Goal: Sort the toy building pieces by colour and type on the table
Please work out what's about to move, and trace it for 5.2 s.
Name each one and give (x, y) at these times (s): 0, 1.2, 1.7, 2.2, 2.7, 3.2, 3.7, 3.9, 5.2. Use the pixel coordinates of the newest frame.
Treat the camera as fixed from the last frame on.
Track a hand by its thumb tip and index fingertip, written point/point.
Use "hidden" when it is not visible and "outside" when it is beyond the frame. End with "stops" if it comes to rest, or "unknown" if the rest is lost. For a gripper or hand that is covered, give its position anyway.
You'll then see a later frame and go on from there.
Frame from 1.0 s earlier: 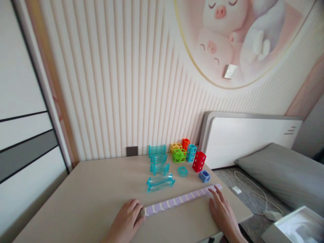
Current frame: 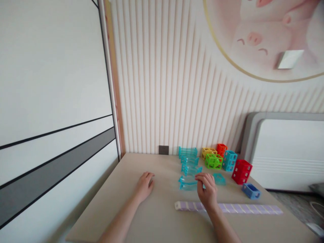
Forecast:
wavy teal track half: (189, 186) (184, 184) (167, 177) (146, 164) (135, 160) stops
wavy teal track half: (189, 180) (183, 178) (167, 172) (160, 153) (154, 162) (154, 163) (154, 163) (154, 163) (152, 161)
curved teal track half: (191, 169) (191, 169) (191, 169) (191, 169) (191, 169) (191, 169) (183, 170) (169, 168) (159, 181)
curved teal track half: (191, 173) (191, 173) (191, 173) (191, 173) (191, 173) (191, 173) (182, 174) (168, 173) (144, 168)
left hand: (151, 181)/(155, 177) (166, 190)/(166, 173) (157, 173)/(159, 164) (136, 163)/(140, 158) (131, 164)/(132, 163) (136, 166)/(134, 162) (155, 172)/(155, 161) (163, 180)/(159, 163) (141, 168)/(141, 166)
right hand: (199, 178)/(195, 181) (193, 176)/(193, 175) (176, 179)/(175, 173) (164, 158)/(166, 164) (159, 168)/(163, 165) (194, 167)/(199, 163) (187, 169)/(188, 162) (175, 173)/(174, 164) (158, 160)/(161, 153)

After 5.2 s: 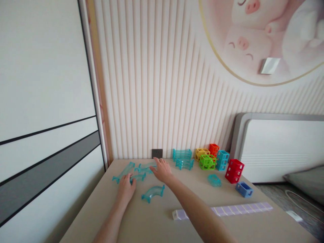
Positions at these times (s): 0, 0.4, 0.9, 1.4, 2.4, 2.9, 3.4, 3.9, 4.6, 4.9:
curved teal track half: (184, 162) (183, 161) (169, 165) (144, 167) (144, 170) (144, 170) (144, 170) (144, 170) hidden hidden
curved teal track half: (184, 165) (182, 165) (169, 170) (144, 172) (159, 173) stops
straight teal track half: (182, 153) (182, 153) (182, 153) (182, 153) (180, 154) (180, 156) (179, 159) (167, 163) (148, 166) (150, 161)
straight teal track half: (182, 157) (182, 157) (182, 157) (182, 157) (180, 158) (180, 159) (179, 161) (167, 166) (148, 170) (152, 168)
left hand: (132, 178)/(133, 175) (137, 177)/(138, 174) (150, 197)/(157, 188) stops
right hand: (152, 166)/(155, 158) (184, 167)/(183, 157) (173, 172)/(171, 163) (145, 171)/(146, 164) (187, 155)/(182, 150) (182, 158)/(182, 154) (182, 163)/(182, 159) (172, 169)/(172, 165) (151, 173)/(152, 168) (152, 166)/(153, 161)

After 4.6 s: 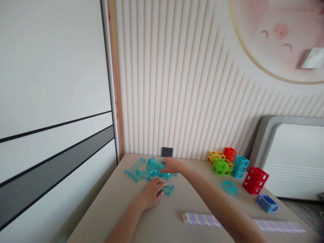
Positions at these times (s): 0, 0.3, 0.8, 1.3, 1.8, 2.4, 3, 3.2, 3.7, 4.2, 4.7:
straight teal track half: (158, 168) (162, 167) (183, 168) stops
green cube frame: (218, 164) (218, 164) (218, 164) (218, 164) (218, 162) (174, 161) (169, 175) (168, 176) (160, 171) (138, 177) (136, 186)
green cube frame: (219, 169) (219, 169) (219, 169) (219, 169) (219, 167) (176, 169) (170, 188) (169, 191) (162, 186) (132, 195) (127, 205)
green cube frame: (226, 165) (226, 165) (226, 165) (226, 165) (228, 163) (185, 160) (182, 177) (181, 178) (187, 173) (184, 177) (184, 176)
green cube frame: (227, 169) (227, 169) (227, 169) (227, 169) (211, 169) (186, 168) (181, 190) (181, 194) (189, 187) (187, 185) (185, 183)
left hand: (161, 193)/(167, 187) (161, 193)/(167, 187) (161, 193)/(167, 187) (161, 193)/(167, 187) (163, 189)/(170, 185) (168, 182)/(167, 168) (171, 184)/(165, 167) (169, 182)/(164, 169) (162, 175)/(155, 162) (139, 180)/(137, 166) (135, 192)/(136, 178)
right hand: (161, 171)/(162, 166) (163, 164)/(164, 159) (158, 165)/(159, 158) (161, 173)/(159, 161) (217, 166)/(221, 161) (184, 172)/(187, 164) (181, 183)/(184, 170) (179, 184)/(181, 171) (187, 176)/(190, 167) (185, 181)/(183, 170) (182, 181)/(186, 174)

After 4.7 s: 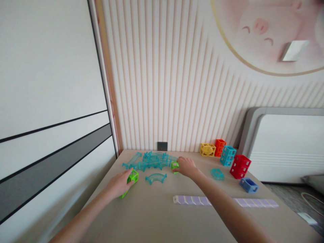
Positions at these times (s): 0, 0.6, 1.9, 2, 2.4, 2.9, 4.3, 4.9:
green cube frame: (125, 191) (121, 198) (135, 149) (135, 150) stops
green cube frame: (175, 165) (179, 169) (181, 163) (181, 165) (178, 168) (179, 167) (171, 152) (171, 152)
green cube frame: (176, 171) (179, 174) hidden hidden (176, 174) (178, 173) (175, 178) (176, 181)
left hand: (132, 180)/(133, 169) (130, 186)/(136, 169) (137, 149)/(136, 147) (137, 150)/(135, 146) (137, 151)/(135, 148) (177, 182)/(178, 164) (175, 184)/(176, 174) (176, 184)/(177, 175)
right hand: (174, 169)/(178, 164) (181, 166)/(180, 166) (184, 161)/(183, 163) (182, 164)/(182, 166) (176, 169)/(175, 170) (177, 167)/(172, 164) (172, 161)/(172, 158) (177, 159)/(177, 160)

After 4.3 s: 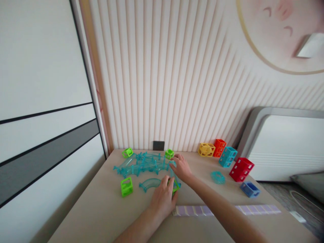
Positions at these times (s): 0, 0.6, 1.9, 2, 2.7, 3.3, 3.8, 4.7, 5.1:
red cube block: (237, 175) (237, 175) (237, 175) (237, 175) (237, 175) (166, 210) (109, 182) (112, 179) (112, 179)
red cube block: (241, 169) (241, 169) (241, 169) (241, 169) (241, 170) (174, 202) (153, 210) (143, 227) (114, 173)
red cube block: (246, 163) (246, 163) (246, 163) (246, 163) (244, 163) (181, 192) (160, 198) (158, 207) (154, 205)
left hand: (174, 191)/(175, 179) (175, 191)/(176, 180) (173, 192)/(175, 179) (173, 192)/(175, 178) (177, 190)/(181, 178) (176, 218)/(171, 182) (116, 182)/(115, 174) (152, 227)/(156, 201) (118, 174)/(119, 166)
right hand: (170, 164)/(169, 159) (176, 161)/(175, 161) (155, 155)/(158, 145) (159, 153)/(162, 146) (240, 168)/(244, 160) (178, 209)/(180, 197) (158, 213)/(158, 200) (150, 222)/(157, 208) (149, 219)/(154, 206)

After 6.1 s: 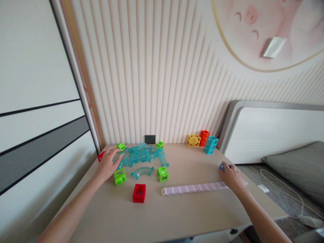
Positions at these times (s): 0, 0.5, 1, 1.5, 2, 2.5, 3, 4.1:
periwinkle blue cube block: (225, 167) (156, 147) (150, 145) stops
yellow four-cube block: (193, 140) (193, 140) (193, 140) (192, 139) (170, 144) (153, 156) (157, 156) (158, 160)
left hand: (121, 154)/(121, 151) (137, 168)/(136, 160) (135, 169)/(136, 164) (137, 170)/(138, 167) (144, 154)/(143, 146) (148, 166)/(147, 150) (150, 165)/(149, 152) (148, 165)/(150, 152)
right hand: (221, 168)/(220, 162) (156, 151)/(155, 144) (175, 139)/(175, 135) (187, 142)/(188, 139) (174, 151)/(175, 149) (160, 172)/(161, 173) (163, 168)/(167, 163) (162, 173)/(169, 155)

